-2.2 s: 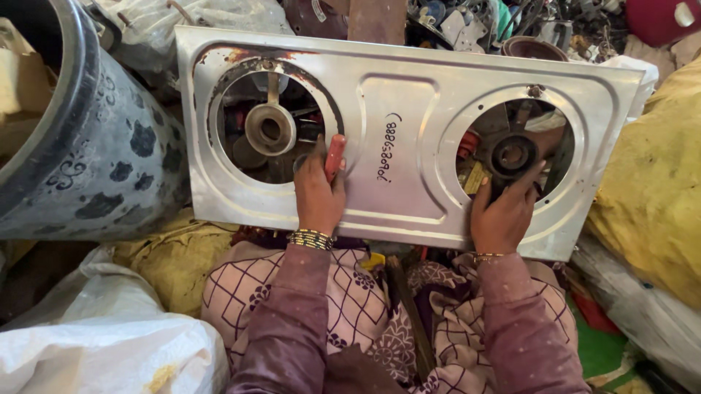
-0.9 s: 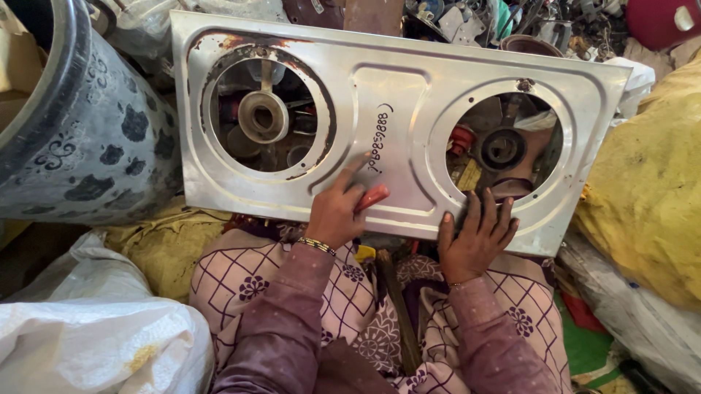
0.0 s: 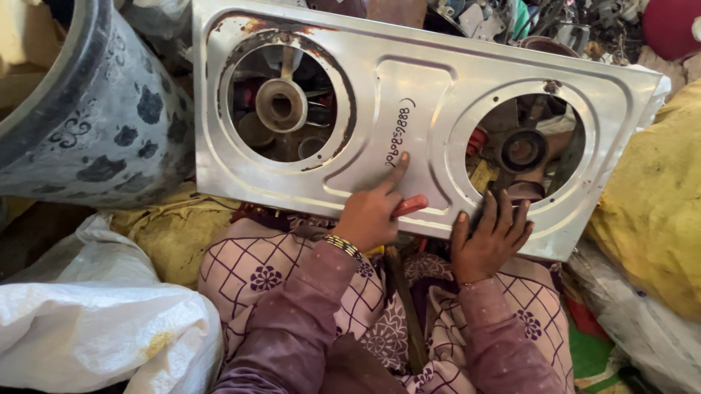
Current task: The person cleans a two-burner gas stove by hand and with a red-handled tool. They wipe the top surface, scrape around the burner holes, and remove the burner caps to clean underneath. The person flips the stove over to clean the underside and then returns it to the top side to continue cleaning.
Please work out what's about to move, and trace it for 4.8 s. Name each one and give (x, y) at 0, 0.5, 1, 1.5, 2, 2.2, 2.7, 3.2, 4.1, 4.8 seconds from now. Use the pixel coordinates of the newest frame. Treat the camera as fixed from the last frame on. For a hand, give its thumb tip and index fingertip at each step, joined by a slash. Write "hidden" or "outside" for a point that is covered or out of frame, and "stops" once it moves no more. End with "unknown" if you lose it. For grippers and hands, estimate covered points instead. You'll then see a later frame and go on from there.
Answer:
steel two-burner gas stove: (414, 126) (400, 128) (408, 128) (411, 128) (415, 129) (416, 130) (418, 131) (418, 133) (421, 132) (426, 133)
red-handled screwdriver: (409, 206) (415, 205) (232, 179) (262, 177) (271, 178) (277, 176) (287, 179) (302, 189) (342, 174) (363, 189)
left hand: (391, 216)/(389, 211) (397, 219)/(395, 211) (201, 149)/(212, 149) (167, 198)/(243, 189) (184, 207)/(255, 199) (200, 203)/(253, 189) (216, 217)/(250, 192) (296, 190)/(288, 198) (318, 251)/(308, 244) (394, 275)/(364, 258)

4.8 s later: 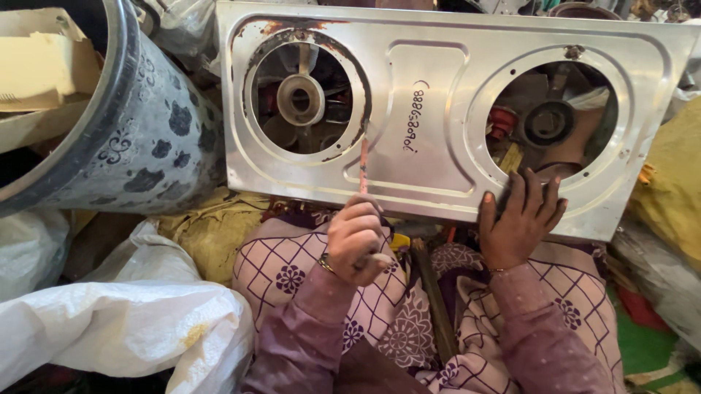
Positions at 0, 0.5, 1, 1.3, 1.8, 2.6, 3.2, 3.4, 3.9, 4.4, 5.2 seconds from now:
steel two-burner gas stove: (429, 120) (434, 120) (430, 122) (421, 122) (400, 122) (411, 120) (409, 124) (408, 124) (412, 123) (409, 119) (385, 129)
red-handled screwdriver: (363, 181) (364, 178) (369, 177) (379, 188) (417, 201) (616, 246) (508, 233) (544, 257) (533, 238) (538, 220) (666, 118)
small dark block: (502, 201) (502, 199) (501, 202) (503, 210) (435, 192) (336, 165) (338, 168) (336, 168) (341, 169) (338, 168) (345, 169)
left hand: (394, 263)/(370, 248) (389, 250)/(365, 246) (413, 241)/(384, 245) (454, 263)/(410, 264) (468, 310)/(439, 286) (348, 157)/(333, 146) (353, 160)/(333, 143) (351, 160)/(332, 144) (354, 159)/(333, 142) (352, 159)/(333, 142) (350, 164)/(331, 147)
right hand: (487, 195)/(516, 174) (488, 194)/(516, 173) (487, 196)/(516, 174) (487, 204)/(519, 178) (457, 248)/(455, 231) (538, 256)/(553, 246) (500, 279)/(500, 270) (519, 268)/(520, 268) (517, 273)/(513, 264) (524, 264)/(531, 253) outside

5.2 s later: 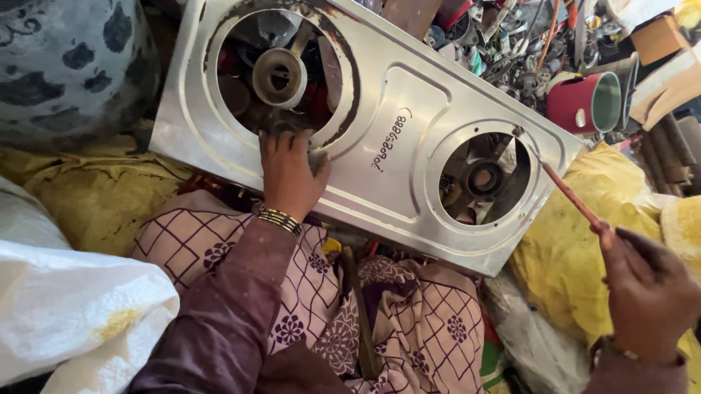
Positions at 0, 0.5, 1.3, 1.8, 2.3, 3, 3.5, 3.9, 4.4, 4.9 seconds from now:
steel two-burner gas stove: (378, 137) (376, 135) (374, 134) (376, 134) (378, 132) (378, 131) (381, 129) (385, 133) (406, 124) (454, 152)
red-handled screwdriver: (580, 206) (589, 175) (579, 179) (594, 173) (596, 172) (593, 166) (599, 145) (525, 195) (477, 275) (475, 286)
left hand: (324, 157)/(310, 131) (327, 159)/(310, 134) (329, 159)/(310, 133) (330, 159)/(311, 131) (331, 158)/(311, 131) (330, 157)/(312, 130) (332, 157)/(313, 128) (333, 157)/(316, 128) (340, 149)/(322, 120) (441, 275)/(459, 251)
right hand: (608, 237)/(619, 238) (606, 195)/(610, 187) (597, 197)/(609, 183) (613, 194)/(616, 187) (616, 192)/(619, 185) (618, 186)/(622, 180) (619, 159)/(612, 157) (562, 187)/(575, 181) (465, 303)/(470, 294) (446, 299)/(439, 321)

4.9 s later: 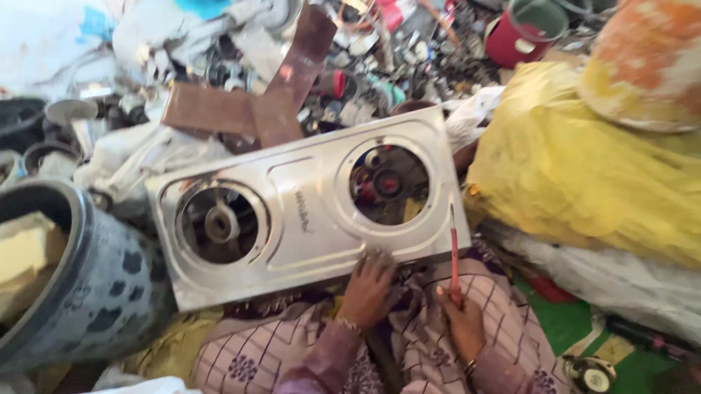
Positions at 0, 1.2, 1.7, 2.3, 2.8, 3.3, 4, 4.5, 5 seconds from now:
steel two-burner gas stove: (309, 210) (317, 255) (322, 335) (308, 324) (311, 319) (311, 326) (317, 334) stops
red-handled screwdriver: (455, 263) (515, 280) (517, 279) (479, 253) (557, 267) (493, 253) (512, 261) stops
small dark block: hidden hidden hidden hidden hidden hidden (363, 276) (391, 303) (392, 302)
left hand: (396, 281)/(392, 255) (352, 291)/(334, 243) (368, 392)/(334, 336) outside outside (358, 386)/(338, 359) (374, 285)/(371, 291) (407, 310)/(411, 312) (409, 312)/(408, 313)
right hand: (438, 291)/(446, 313) (488, 286)/(481, 305) (486, 302)/(488, 317) (470, 300)/(481, 302) (469, 298)/(482, 286) (475, 315)/(485, 292) (481, 326)/(493, 313) (478, 326)/(487, 307) (479, 326)/(492, 313)

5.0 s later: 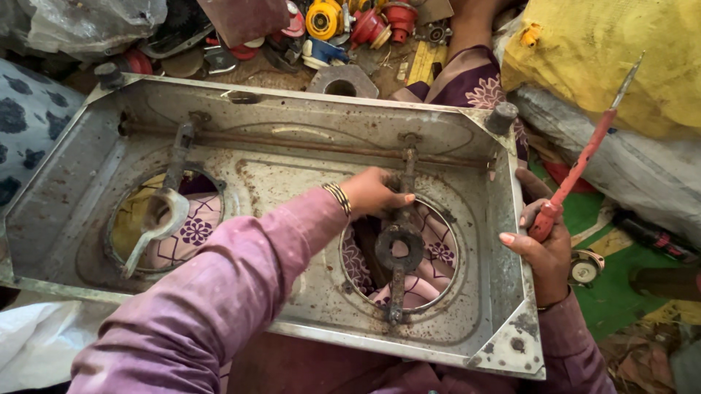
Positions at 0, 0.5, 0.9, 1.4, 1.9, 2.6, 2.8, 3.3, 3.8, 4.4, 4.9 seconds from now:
steel two-burner gas stove: (296, 219) (296, 217) (294, 217) (294, 201) (290, 201) (312, 202) (304, 204) (306, 213) (301, 204) (323, 201) (322, 208)
red-handled screwdriver: (584, 156) (588, 155) (594, 154) (595, 145) (592, 151) (614, 134) (610, 140) (603, 147) (605, 154) (592, 168) (583, 179)
left hand: (413, 199)/(410, 197) (407, 225)/(408, 210) (412, 223)/(408, 205) (424, 178)/(426, 177) (433, 175)/(426, 172) (438, 185)/(416, 180) (446, 196)/(427, 184) (324, 83)/(312, 84) (261, 99)/(251, 91) outside (211, 123)/(186, 124)
right hand: (507, 237)/(529, 223) (508, 234)/(532, 220) (517, 233)/(539, 219) (518, 221)/(540, 208) (516, 224)/(534, 207) (536, 211)/(555, 201) (531, 219)/(549, 205) (529, 218)/(549, 210) (528, 225)/(547, 215) (522, 206)/(540, 197) (529, 220)/(548, 214)

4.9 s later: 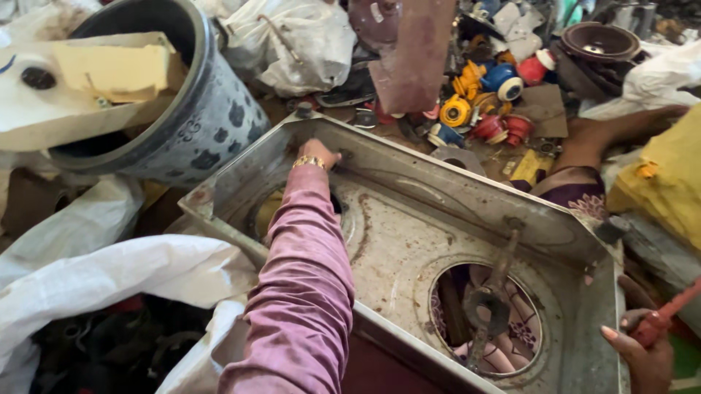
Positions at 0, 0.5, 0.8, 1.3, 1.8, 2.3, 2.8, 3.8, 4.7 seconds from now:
steel two-burner gas stove: (400, 252) (402, 251) (400, 252) (400, 250) (399, 252) (390, 250) (388, 246) stops
red-handled screwdriver: (674, 306) (687, 304) (692, 296) (689, 295) (687, 304) (700, 293) (697, 290) (697, 285) (692, 283)
left hand: (340, 157)/(321, 152) (337, 174)/(321, 163) (336, 174)/(322, 165) (345, 157)/(330, 149) (338, 154)/(332, 151) (343, 152)/(330, 147) (342, 151)/(332, 156) (491, 287)/(470, 275) (491, 306)/(508, 298)
right hand: (605, 330)/(628, 331) (608, 332)/(630, 335) (613, 334)/(631, 314) (608, 333)/(625, 319) (608, 336)/(628, 324) (603, 337)/(622, 310) (602, 331)/(624, 326) (605, 336)/(624, 330) (597, 327)/(618, 322)

